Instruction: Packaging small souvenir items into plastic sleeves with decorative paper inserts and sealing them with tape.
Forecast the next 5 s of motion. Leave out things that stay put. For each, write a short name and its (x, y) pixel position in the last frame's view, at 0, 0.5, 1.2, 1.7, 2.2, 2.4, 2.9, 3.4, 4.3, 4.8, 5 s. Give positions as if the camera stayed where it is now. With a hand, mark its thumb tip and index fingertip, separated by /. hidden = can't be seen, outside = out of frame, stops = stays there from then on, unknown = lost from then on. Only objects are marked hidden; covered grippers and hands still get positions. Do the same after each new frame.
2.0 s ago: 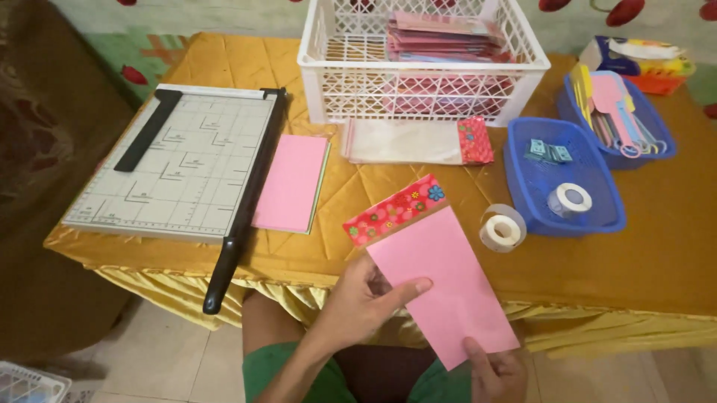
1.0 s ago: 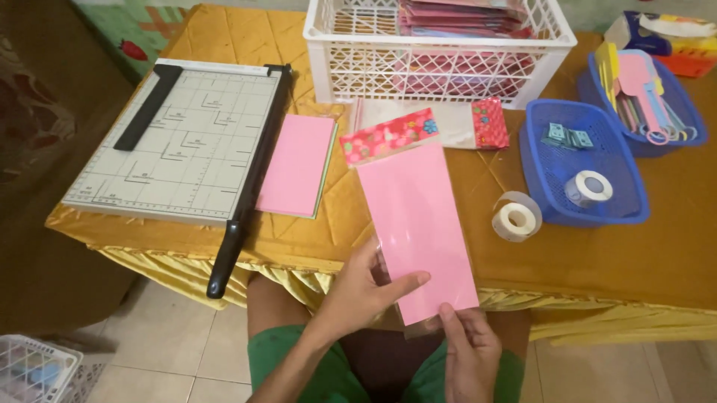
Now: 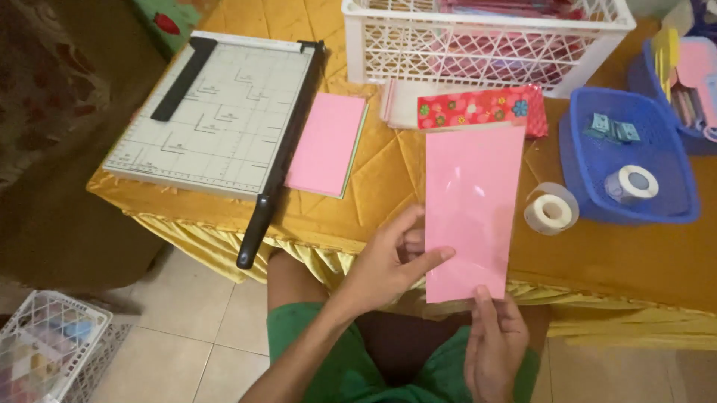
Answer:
clear sleeve with red floral header and pink paper insert: (470, 204) (466, 207) (466, 206) (455, 191) (442, 178) (445, 182) (451, 192) (458, 197) (463, 199) (424, 176) (432, 168)
left hand: (451, 252)/(450, 225) (441, 235)/(456, 220) (450, 251)/(456, 216) (443, 246)/(440, 201) (435, 252)/(429, 209) (436, 259)/(432, 214) (437, 267)/(433, 225) (446, 263)/(437, 198) (451, 263)/(453, 226) (428, 210)/(425, 186) (436, 200)/(430, 173)
right hand: (482, 289)/(480, 285) (475, 289)/(477, 272) (484, 293)/(482, 298) (477, 292)/(468, 293) (512, 289)/(487, 268) (515, 291)/(517, 268) (488, 294)/(491, 264) (475, 301)/(482, 278) (472, 277)/(496, 231) (576, 208)/(565, 192) (632, 117)/(631, 110)

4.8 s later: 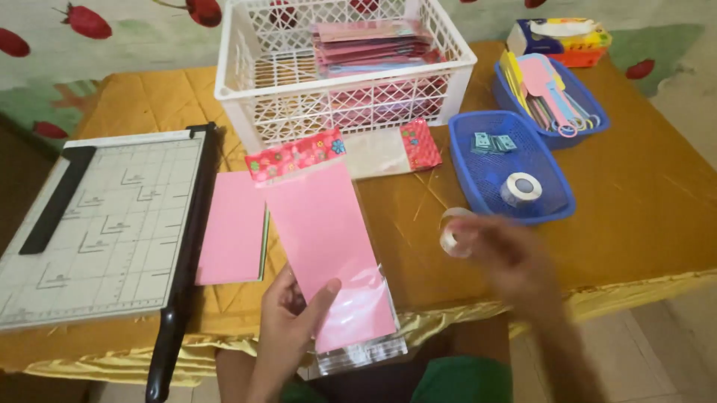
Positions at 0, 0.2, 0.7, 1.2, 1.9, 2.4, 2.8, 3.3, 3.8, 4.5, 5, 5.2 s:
clear sleeve with red floral header and pink paper insert: (325, 246) (333, 233) (350, 240) (343, 240) (322, 231) (310, 233) (309, 233) (307, 230) (308, 233) (309, 234) (304, 233) (302, 234)
small teal printed label: hidden hidden hidden (482, 137) (450, 216) (420, 293) (396, 309) (383, 304) (380, 303) (380, 307) (358, 297) (353, 300)
left hand: (335, 282)/(331, 254) (344, 267)/(336, 237) (352, 267)/(344, 241) (340, 268)/(342, 238) (326, 261)/(323, 239) (321, 260)/(318, 243) (324, 262)/(317, 239) (322, 264)/(316, 239) (324, 266)/(317, 241) (324, 266)/(319, 241) (322, 266)/(316, 246) (322, 269)/(316, 246)
right hand: (468, 240)/(455, 228) (496, 139)/(494, 133) (486, 146)/(486, 141) (486, 143)/(483, 130) (465, 315)/(465, 302) (424, 310)/(435, 278) (404, 312)/(404, 299) (390, 308)/(393, 299) (383, 304)/(388, 296) (385, 306)/(389, 299) (367, 311)/(370, 290) (361, 309)/(366, 291)

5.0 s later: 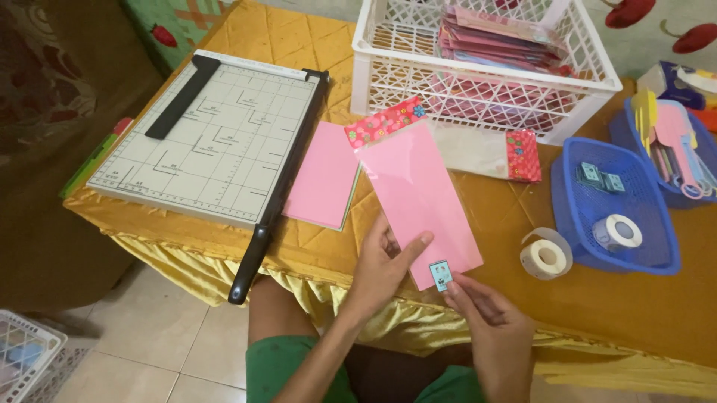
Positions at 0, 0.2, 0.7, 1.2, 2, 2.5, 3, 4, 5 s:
clear sleeve with red floral header and pink paper insert: (417, 198) (416, 199) (413, 199) (414, 197) (404, 192) (411, 195) (447, 226) (545, 224) (491, 152)
small teal printed label: (441, 275) (437, 276) (459, 310) (433, 305) (446, 280) (454, 267) (461, 290) (596, 251) (490, 192)
left hand: (428, 235)/(421, 214) (428, 237)/(422, 215) (425, 230)/(414, 208) (428, 232)/(417, 208) (422, 226)/(411, 208) (434, 235)/(421, 216) (462, 266)/(446, 243) (456, 275)/(443, 244) (480, 211)/(468, 183)
right hand: (449, 291)/(454, 274) (445, 287)/(451, 273) (468, 315)/(468, 289) (443, 312)/(436, 288) (454, 284)/(475, 274) (463, 275)/(503, 266) (467, 293)/(505, 266) (614, 239)/(617, 189) (537, 201)/(600, 238)

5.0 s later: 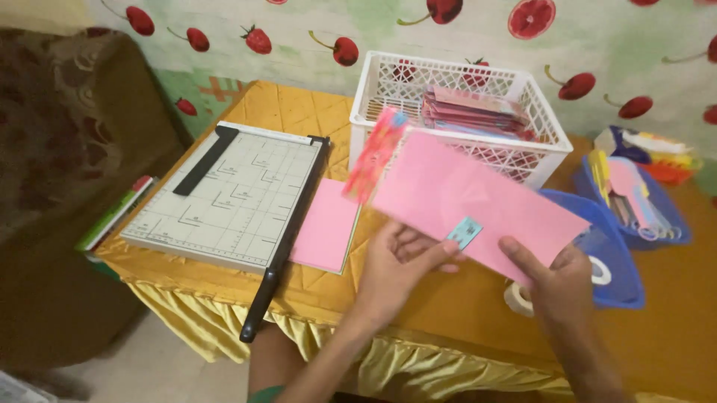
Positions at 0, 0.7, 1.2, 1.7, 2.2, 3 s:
clear sleeve with red floral header and pink paper insert: (462, 201) (452, 238) (442, 236) (444, 237) (444, 248) (452, 249)
small teal printed label: (464, 233) (449, 259) (440, 261) (445, 266) (444, 271) (452, 274)
left hand: (453, 247)/(444, 226) (440, 265)/(430, 244) (434, 265)/(430, 247) (439, 273)/(436, 247) (439, 277)/(439, 250) (446, 285)/(445, 258)
right hand: (504, 240)/(557, 270) (519, 297)/(531, 294) (470, 349)/(461, 281) (470, 345)/(456, 279) (466, 346)/(453, 290) (465, 345)/(471, 275)

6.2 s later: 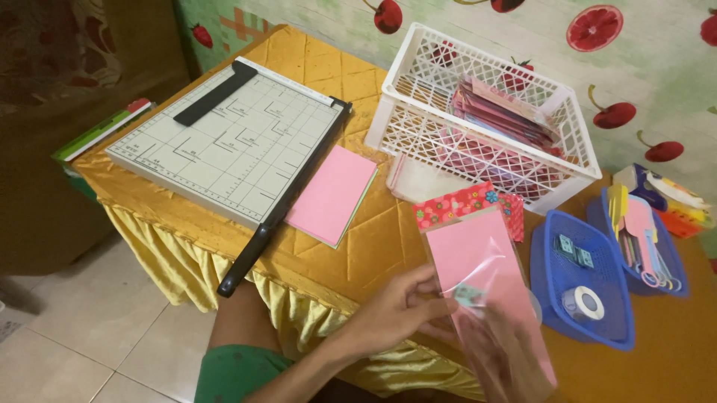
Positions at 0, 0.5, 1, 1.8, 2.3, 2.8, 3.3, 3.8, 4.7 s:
clear sleeve with red floral header and pink paper insert: (484, 285) (480, 290) (476, 303) (484, 336) (486, 338) (464, 314) (450, 278) (440, 276) (434, 276)
small teal printed label: (467, 296) (461, 295) (479, 292) (445, 330) (442, 337) (409, 291) (404, 244) (423, 234) (420, 239)
left hand: (456, 302)/(472, 275) (460, 306)/(468, 299) (449, 310)/(468, 300) (453, 347)/(466, 334) (439, 330)/(461, 349) (446, 326)/(442, 297) (441, 312)/(432, 263) (425, 312)/(401, 248) (396, 339)/(402, 332)
right hand: (516, 356)/(496, 367) (472, 350)/(462, 323) outside/(457, 328) outside/(462, 359) outside/(475, 372) outside/(477, 354) outside/(497, 358) (450, 349)/(461, 324) (445, 350)/(453, 338)

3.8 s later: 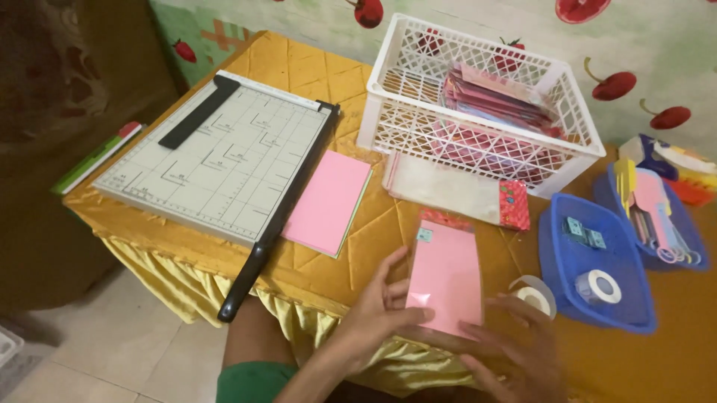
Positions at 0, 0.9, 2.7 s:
clear sleeve with red floral header and pink paper insert: (446, 276) (441, 276) (458, 235)
small teal printed label: (425, 235) (423, 240) (438, 199)
left hand: (433, 317)/(405, 250) (406, 346)/(412, 339) (438, 276)/(428, 238)
right hand: (463, 350)/(472, 325) (460, 349)/(467, 335) outside

